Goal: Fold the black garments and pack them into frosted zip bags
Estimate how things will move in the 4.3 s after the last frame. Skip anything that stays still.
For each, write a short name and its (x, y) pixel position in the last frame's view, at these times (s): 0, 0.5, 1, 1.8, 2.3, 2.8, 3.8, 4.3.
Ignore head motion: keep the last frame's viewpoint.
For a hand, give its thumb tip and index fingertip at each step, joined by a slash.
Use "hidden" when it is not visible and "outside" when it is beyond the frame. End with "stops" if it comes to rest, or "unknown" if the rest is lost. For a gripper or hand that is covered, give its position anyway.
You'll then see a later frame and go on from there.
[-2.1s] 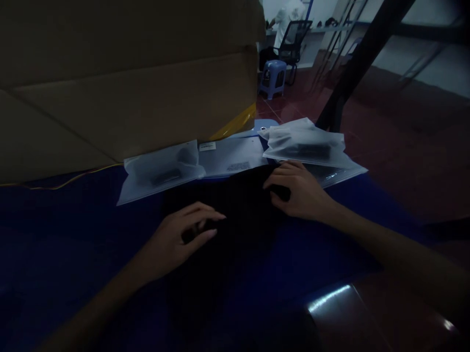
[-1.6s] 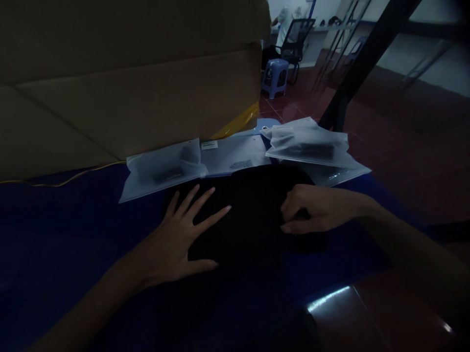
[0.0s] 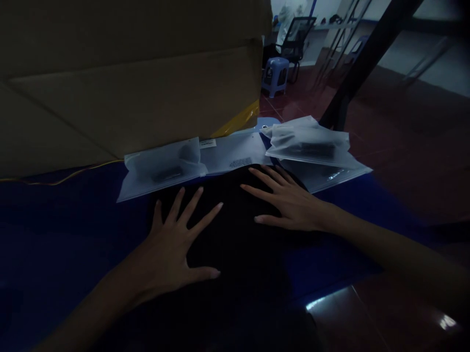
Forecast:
black garment: (231, 235) (230, 236) (233, 235) (231, 227) (214, 245) (226, 219) (228, 213) (224, 208)
left hand: (219, 269)/(221, 206) (220, 265)/(224, 206) (217, 246)/(227, 224) unknown

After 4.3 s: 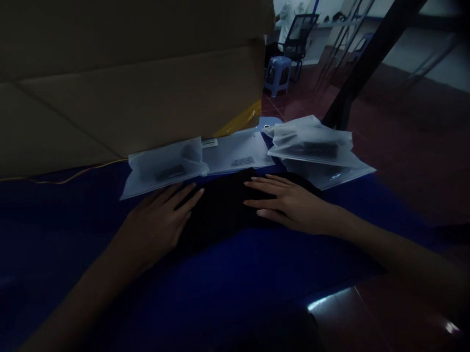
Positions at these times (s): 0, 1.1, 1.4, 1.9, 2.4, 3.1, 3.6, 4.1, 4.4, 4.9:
black garment: (226, 207) (237, 203) (240, 206) (253, 215) (228, 229) (232, 222) (235, 221) (244, 218) (246, 217) (250, 207)
left hand: (192, 213)/(203, 191) (210, 230)/(216, 197) (210, 233)/(222, 204) (230, 250)/(239, 208) (222, 235)/(198, 179) (218, 230)/(228, 200) (234, 260)/(231, 201) (233, 256)/(242, 211) (233, 254)/(242, 212) (227, 243)/(242, 223)
right hand: (260, 213)/(243, 203) (273, 187)/(280, 179) (271, 184)/(276, 174) (273, 180)/(259, 171) (255, 230)/(230, 199) (250, 257)/(235, 233) (248, 237)/(236, 194) (255, 217)/(242, 190) (257, 210)/(244, 188) (261, 194)/(264, 164)

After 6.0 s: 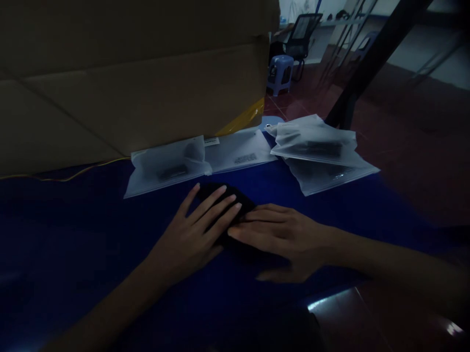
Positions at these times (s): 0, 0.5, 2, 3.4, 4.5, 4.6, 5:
black garment: (236, 221) (240, 211) (228, 236) (234, 233) (238, 233) (238, 231) (245, 220)
frosted zip bag: (238, 150) (238, 150) (236, 177) (233, 183) (238, 188) (239, 190) (233, 197)
left hand: (228, 233)/(240, 209) (221, 232)/(231, 199) (205, 204)/(215, 200) (216, 216)/(226, 213) (220, 222)/(227, 223) (222, 225)/(228, 225) (228, 235)/(237, 240)
right hand: (255, 275)/(232, 231) (264, 210)/(244, 195) (257, 236)/(237, 232) (268, 216)/(232, 203) (258, 231)/(230, 220) (261, 224)/(232, 216) (263, 211)/(245, 203)

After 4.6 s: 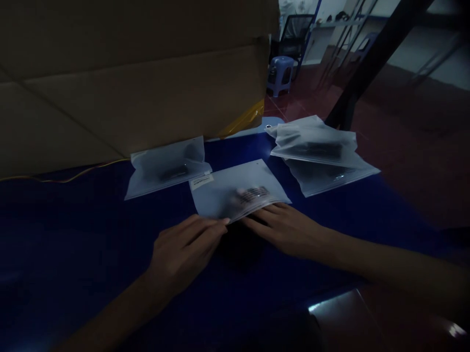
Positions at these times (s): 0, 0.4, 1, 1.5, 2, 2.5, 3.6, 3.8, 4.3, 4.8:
black garment: (239, 233) (245, 222) (238, 219) (236, 207) (240, 199) (240, 195) (242, 210) (243, 210) (242, 203) (238, 193)
frosted zip bag: (239, 192) (234, 199) (241, 200) (242, 198) (245, 194) (245, 190) (250, 202) (250, 202) (248, 196) (240, 188)
left hand: (222, 226)/(228, 227) (228, 237)/(237, 242) (225, 233)/(233, 235) (225, 229)/(232, 233) (221, 223)/(227, 221) (218, 222)/(229, 217) (221, 242)/(255, 240) (232, 251)/(264, 248) (234, 243)/(252, 239) (212, 223)/(231, 222)
right hand: (261, 225)/(232, 217) (263, 212)/(245, 205) (259, 218)/(243, 217) (260, 217)/(237, 204) (255, 227)/(238, 216) (253, 233)/(243, 231) (256, 261)/(256, 263) (257, 260)/(254, 262) (256, 232)/(257, 239) (286, 191)/(279, 195)

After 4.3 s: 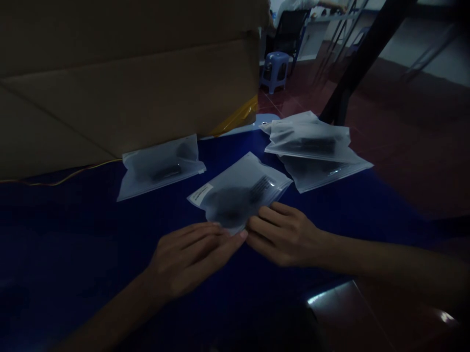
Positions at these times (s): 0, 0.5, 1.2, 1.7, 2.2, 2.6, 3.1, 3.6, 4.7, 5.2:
black garment: (235, 201) (231, 192) (227, 190) (202, 207) hidden hidden hidden hidden hidden hidden
frosted zip bag: (239, 194) (232, 186) (227, 185) (199, 205) (159, 171) (158, 154) stops
left hand: (227, 242)/(245, 237) (205, 222)/(224, 220) (190, 214)/(203, 199) (198, 212)/(224, 193) (164, 183)/(172, 154) (164, 172)/(164, 151) (224, 220)/(222, 179) unknown
right hand: (249, 230)/(251, 237) (280, 188)/(274, 192) (273, 203)/(266, 200) (250, 236)/(240, 227) (247, 230)/(227, 206) (246, 234)/(227, 217) (244, 232)/(228, 209) (243, 235)/(228, 204) (244, 235)/(228, 204) (247, 221)/(235, 194)

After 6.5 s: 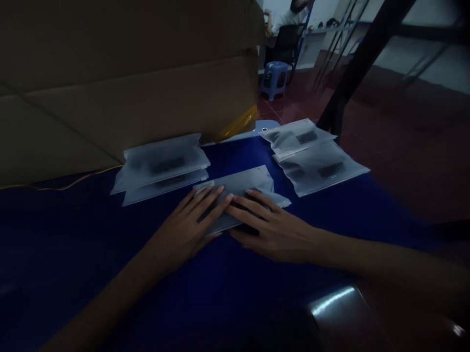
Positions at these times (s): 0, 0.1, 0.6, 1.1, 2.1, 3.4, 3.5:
frosted zip bag with dark contents: (241, 198) (235, 196) (230, 191) (217, 202) (225, 197) (240, 180) (241, 181)
left hand: (220, 228)/(230, 198) (208, 219)/(225, 196) (194, 206)/(207, 186) (225, 234)/(233, 227) (209, 219)/(223, 221) (216, 227)/(227, 199) (217, 228)/(229, 199)
right hand: (244, 242)/(230, 231) (249, 227)/(238, 225) (262, 207)/(258, 207) (252, 242)/(249, 244) (264, 220)/(272, 226) (254, 218)/(237, 212) (254, 218)/(237, 211)

